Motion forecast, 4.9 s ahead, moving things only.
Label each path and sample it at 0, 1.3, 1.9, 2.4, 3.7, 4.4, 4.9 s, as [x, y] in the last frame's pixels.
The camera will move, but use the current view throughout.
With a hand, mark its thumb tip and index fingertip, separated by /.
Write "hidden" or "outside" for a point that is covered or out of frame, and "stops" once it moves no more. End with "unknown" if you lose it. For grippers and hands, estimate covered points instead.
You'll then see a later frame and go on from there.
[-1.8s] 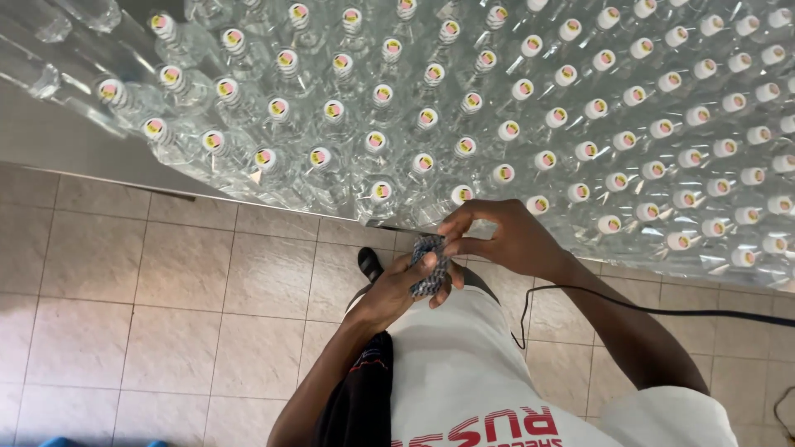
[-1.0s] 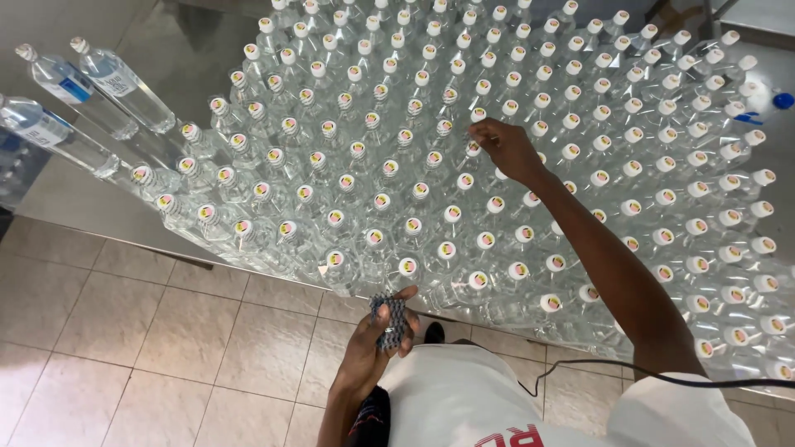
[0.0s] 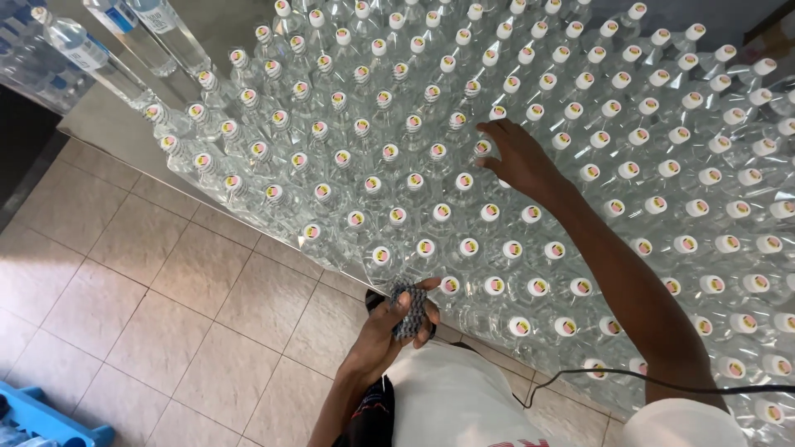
stack of patterned plastic cap seals: [409, 310] [395, 257] [379, 255] [373, 254] [387, 252] [420, 263] [380, 261]
clear plastic cap seal: hidden [496, 98] [498, 110] stops
clear plastic cap seal: hidden hidden hidden hidden hidden [428, 238] [534, 86]
left hand: [407, 294]/[439, 283] [394, 236]/[426, 233] [377, 235]/[411, 231] [370, 234]/[405, 231] [387, 233]/[421, 231] [422, 246]/[453, 263] [376, 240]/[413, 236]
right hand: [479, 163]/[478, 128] [499, 98]/[491, 88] [492, 119]/[497, 111] [488, 122]/[480, 110] [493, 134]/[489, 96] [430, 251]/[429, 227] [541, 79]/[531, 74]

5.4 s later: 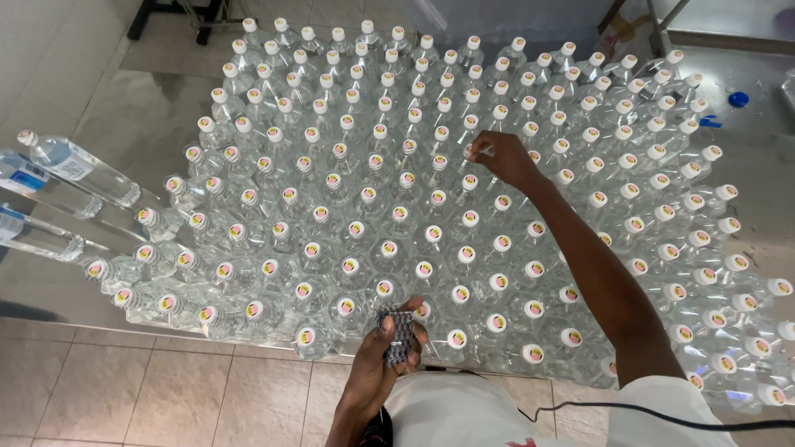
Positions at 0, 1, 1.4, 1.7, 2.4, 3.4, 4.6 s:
stack of patterned plastic cap seals: [396, 337] [412, 343] [474, 362] [495, 375] [417, 418] [357, 419] [420, 390]
clear plastic cap seal: hidden hidden hidden [498, 343] [465, 175] [467, 182] [467, 182]
left hand: [390, 320]/[420, 302] [407, 326]/[434, 309] [472, 333]/[494, 354] [493, 359]/[514, 367] [409, 406]/[428, 369] [347, 408]/[384, 372] [416, 376]/[437, 344]
right hand: [466, 159]/[472, 154] [463, 192]/[453, 169] [476, 342]/[465, 334] [508, 350]/[490, 336] [469, 163]/[455, 164] [469, 201]/[467, 170] [495, 208]/[485, 187]

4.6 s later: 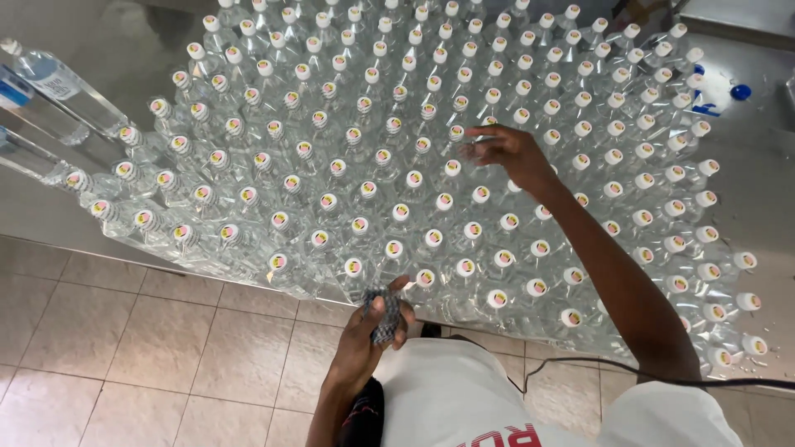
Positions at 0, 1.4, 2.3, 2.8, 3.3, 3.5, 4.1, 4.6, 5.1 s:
stack of patterned plastic cap seals: [384, 317] [419, 300] [401, 309] [392, 310] [392, 312] [392, 314] [393, 315] [392, 315] [408, 307]
clear plastic cap seal: [470, 151] hidden [455, 152] [453, 165] [451, 167] [452, 170] [449, 169] [449, 169] hidden
left hand: [379, 299]/[406, 280] [420, 280]/[438, 266] [401, 290]/[424, 274] [387, 291]/[408, 273] [388, 293]/[411, 276] [388, 294]/[410, 278] [391, 295]/[416, 279] [391, 296]/[412, 278] [407, 291]/[430, 300]
right hand: [477, 155]/[469, 133] [455, 265]/[453, 245] [460, 148]/[450, 141] [458, 169]/[458, 170] [459, 175]/[453, 157] [469, 176]/[444, 163] [458, 183]/[437, 157] [484, 162]/[472, 151] [412, 309]/[406, 287]

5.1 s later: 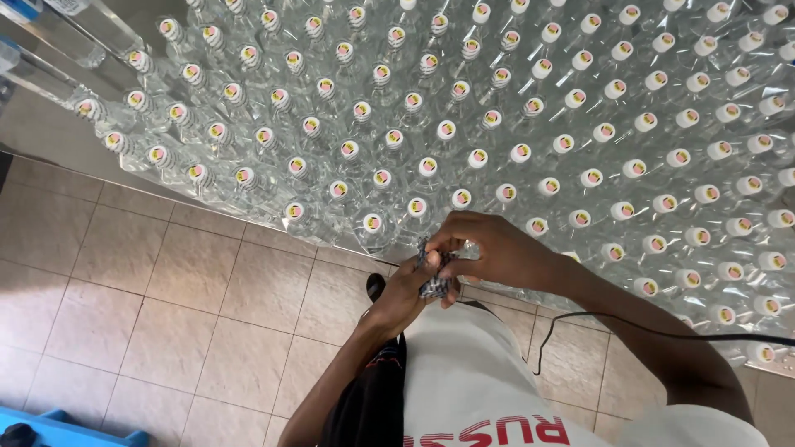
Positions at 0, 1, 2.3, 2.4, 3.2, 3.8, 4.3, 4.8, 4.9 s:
stack of patterned plastic cap seals: [432, 272] [386, 278] [329, 307] [329, 308] [436, 350] [482, 369] [502, 369] [404, 353] [368, 350]
clear plastic cap seal: [430, 252] [448, 127] [450, 130] [449, 128] hidden hidden hidden hidden hidden
left hand: [433, 254]/[456, 265] [382, 261]/[409, 246] [324, 293]/[361, 273] [322, 294]/[359, 274] [440, 335]/[470, 331] [490, 360]/[505, 336] [506, 358]/[532, 338] [406, 341]/[447, 337] [370, 344]/[409, 340]
right hand: [437, 277]/[433, 252] [449, 123]/[440, 123] [456, 137]/[441, 124] [461, 135]/[440, 123] outside [639, 329]/[672, 325] outside [468, 339]/[477, 318] [398, 342]/[402, 307]

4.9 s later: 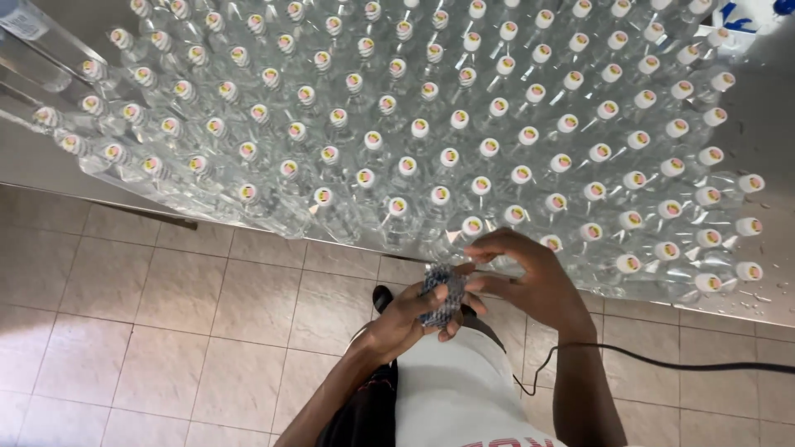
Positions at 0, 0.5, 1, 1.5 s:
stack of patterned plastic cap seals: [441, 296] [393, 283] [372, 247] [383, 227]
clear plastic cap seal: hidden [409, 265] [419, 109] [421, 117]
left hand: [445, 286]/[476, 285] [392, 276]/[422, 280] [369, 234]/[398, 213] [381, 209]/[407, 198]
right hand: [468, 284]/[469, 252] [412, 273]/[411, 257] [419, 107]/[414, 99] [424, 110]/[417, 108]

